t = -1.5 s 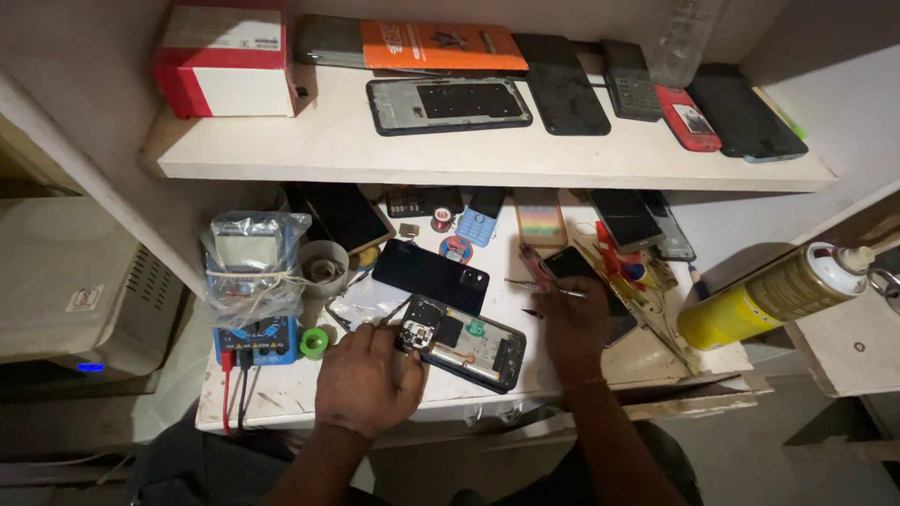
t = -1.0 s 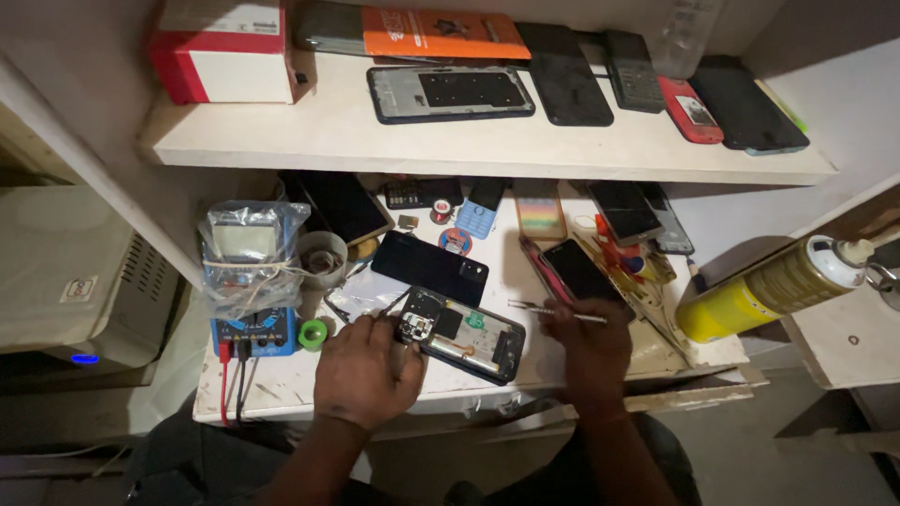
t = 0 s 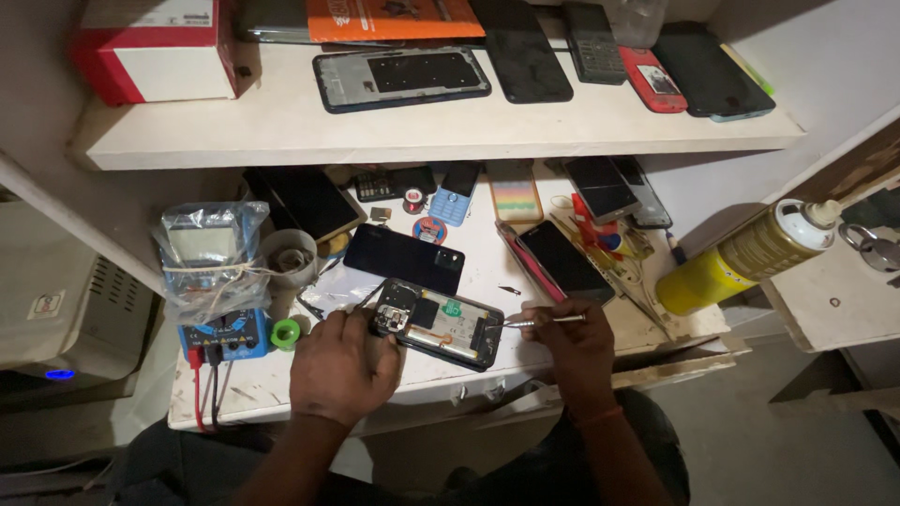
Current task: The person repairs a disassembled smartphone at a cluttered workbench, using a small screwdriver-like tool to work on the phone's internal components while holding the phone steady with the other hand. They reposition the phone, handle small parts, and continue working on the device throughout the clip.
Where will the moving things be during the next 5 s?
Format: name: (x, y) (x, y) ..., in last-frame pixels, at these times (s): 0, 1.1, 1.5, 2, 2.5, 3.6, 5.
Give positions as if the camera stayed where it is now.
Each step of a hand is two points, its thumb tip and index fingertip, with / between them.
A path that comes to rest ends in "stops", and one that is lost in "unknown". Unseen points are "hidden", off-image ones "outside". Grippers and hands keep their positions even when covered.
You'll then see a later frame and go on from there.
small silver screwdriver: (546, 320) (542, 321) (543, 323) (552, 323) (532, 323) (530, 325) (522, 307)
left hand: (389, 343)/(363, 316) (430, 369)/(429, 316) (469, 387)/(484, 325) (468, 387)/(479, 342) (469, 388)/(476, 344) (471, 386)/(477, 342) (467, 320)/(472, 315)
right hand: (539, 317)/(557, 310) (539, 319)/(555, 313) (535, 320)/(552, 314) (544, 318)/(567, 305) (519, 324)/(541, 294) (517, 326)/(535, 298) (515, 304)/(539, 279)

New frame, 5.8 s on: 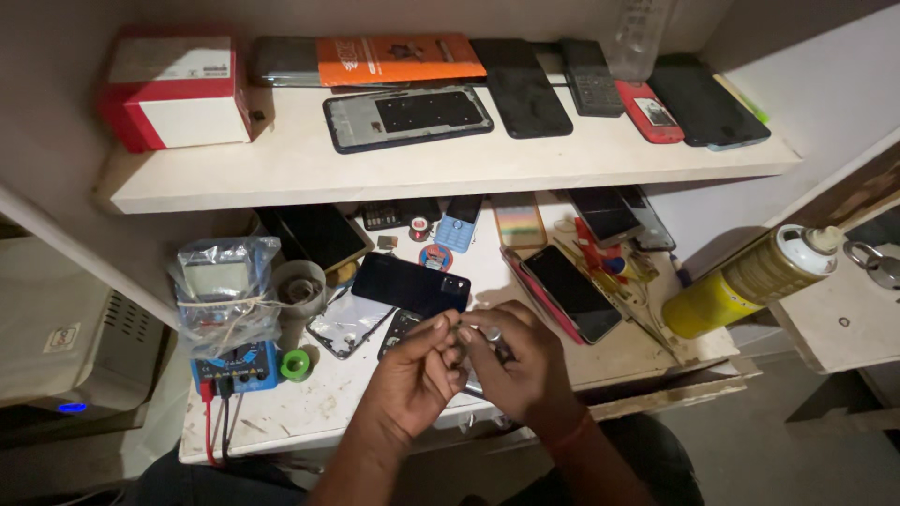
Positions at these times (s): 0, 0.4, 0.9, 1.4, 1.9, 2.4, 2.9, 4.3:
small silver screwdriver: (491, 339) (481, 339) (495, 330) (497, 336) (503, 335) (496, 339) (490, 351) (537, 301)
left hand: (440, 325)/(451, 319) (447, 321)/(454, 314) (464, 331)/(469, 336) (467, 344)/(472, 348) (463, 339)/(468, 347) (468, 341)/(473, 351) (471, 345)/(476, 353) (431, 341)/(442, 344)
right hand: (471, 336)/(470, 319) (466, 333)/(461, 315) (476, 333)/(484, 330) (483, 351)/(486, 339) (484, 343)/(484, 333) (480, 346)/(485, 339) (484, 356)/(488, 338) (531, 307)/(545, 305)

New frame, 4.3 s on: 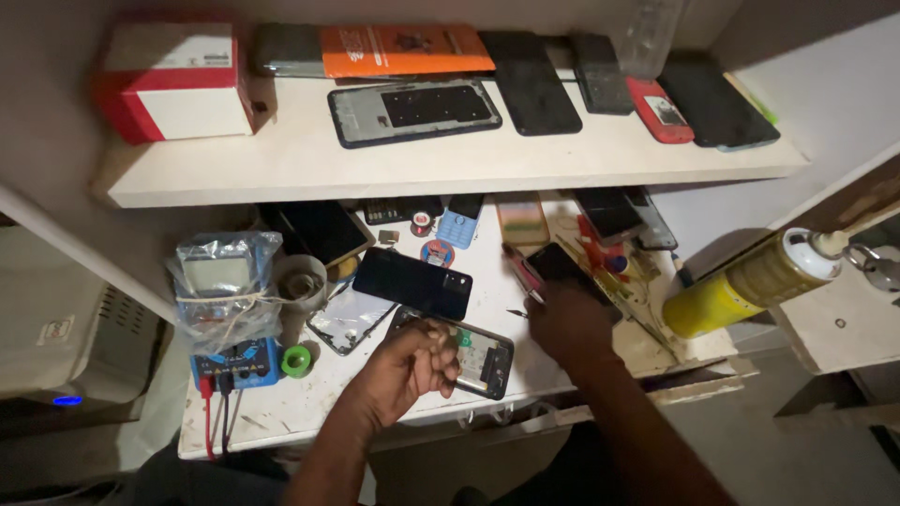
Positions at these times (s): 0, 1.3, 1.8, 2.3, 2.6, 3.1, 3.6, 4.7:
small silver screwdriver: (536, 297) (558, 355) (561, 357) (559, 357) (564, 350) (562, 337) (560, 328) (551, 363)
long metal tweezers: (523, 280) (553, 321) (555, 324) (554, 322) (550, 319) (532, 284) (528, 294) (528, 294)
left hand: (431, 337)/(442, 339) (449, 345)/(458, 353) (454, 351)/(460, 356) (452, 347)/(462, 353) (449, 345)/(459, 353) (437, 353)/(445, 363) (453, 350)/(459, 356) (460, 353)/(463, 356)
right hand: (530, 303)/(544, 300) (511, 337)/(521, 316) (518, 336)/(523, 319) (514, 339)/(519, 324) (524, 339)/(522, 328) (546, 304)/(553, 307) (619, 296)/(560, 317) (570, 339)/(524, 350)

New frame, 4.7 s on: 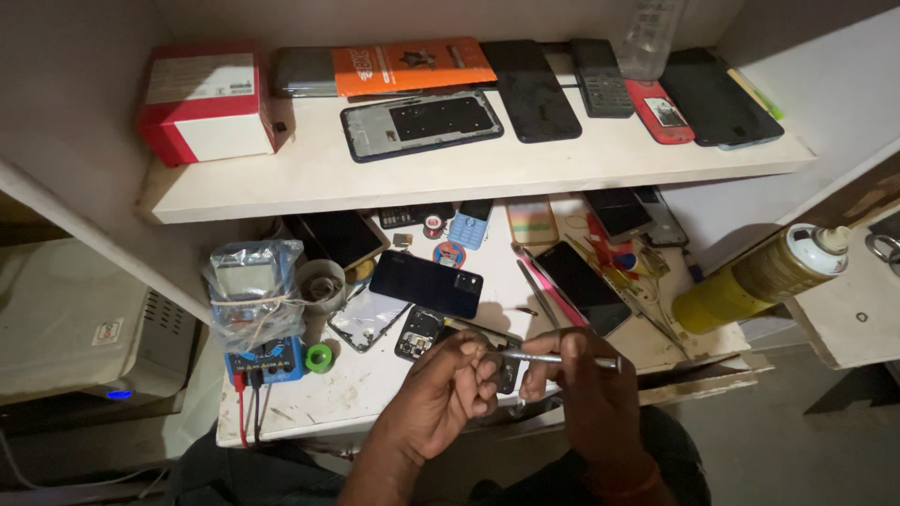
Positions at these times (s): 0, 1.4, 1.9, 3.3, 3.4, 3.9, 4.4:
small silver screwdriver: (560, 358) (559, 344) (553, 336) (557, 346) stops
right hand: (577, 336)/(533, 346) (528, 348)/(575, 314) (539, 339)/(568, 297) (545, 351)/(574, 315) (544, 351)/(574, 315) (544, 352)/(572, 319) (541, 354)/(565, 320)

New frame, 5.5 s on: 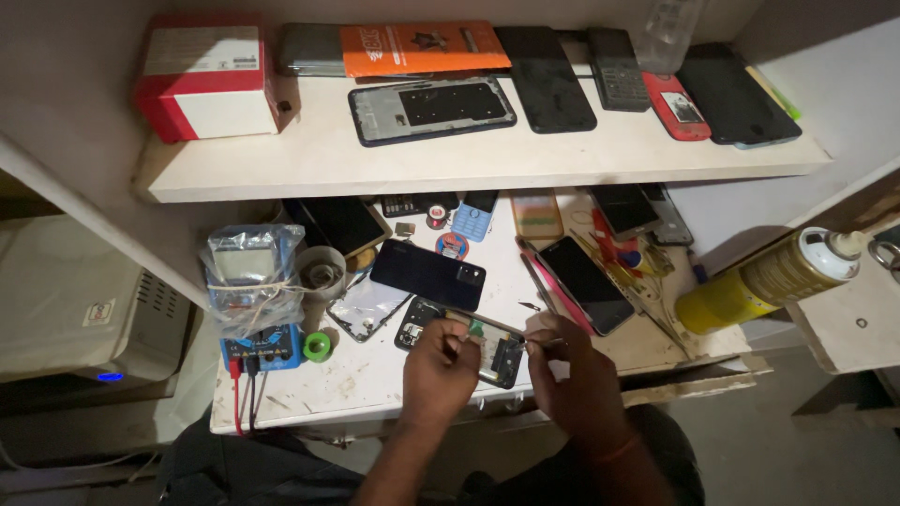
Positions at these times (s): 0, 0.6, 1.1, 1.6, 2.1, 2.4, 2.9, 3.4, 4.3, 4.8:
small silver screwdriver: (546, 343) (531, 329) (522, 328) (528, 325) (516, 330) (514, 330) (517, 332) (522, 330) (522, 326) (513, 330)
left hand: (473, 343)/(467, 335) (489, 368)/(494, 348) (490, 363)/(496, 348) stops
right hand: (531, 347)/(543, 315) (520, 339)/(532, 304) (517, 334)/(520, 315) (521, 335)/(523, 318) (513, 330)/(525, 319) (515, 336)/(527, 321) (517, 340)/(524, 325) (520, 332)/(524, 320) (513, 343)/(522, 321) (511, 333)/(522, 324)

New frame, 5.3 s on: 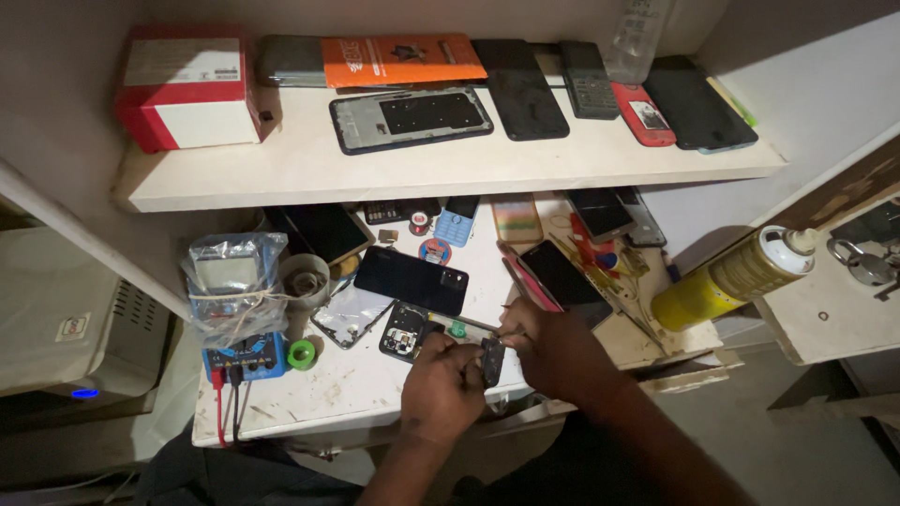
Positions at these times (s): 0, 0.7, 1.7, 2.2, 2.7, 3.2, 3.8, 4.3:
small silver screwdriver: (508, 333) (516, 324) (506, 267) (516, 270) (535, 309) (538, 311) (534, 313) (532, 314)
left hand: (471, 366)/(479, 349) (474, 366)/(480, 356) (440, 374)/(433, 341) (444, 373)/(439, 335) (455, 369)/(441, 337) stops
right hand: (502, 338)/(512, 330) (517, 324)/(519, 298) (507, 269)/(507, 244) (512, 266)/(523, 248) (536, 312)/(550, 284) (533, 312)/(548, 284) (527, 319)/(540, 285) (524, 318)/(535, 285)

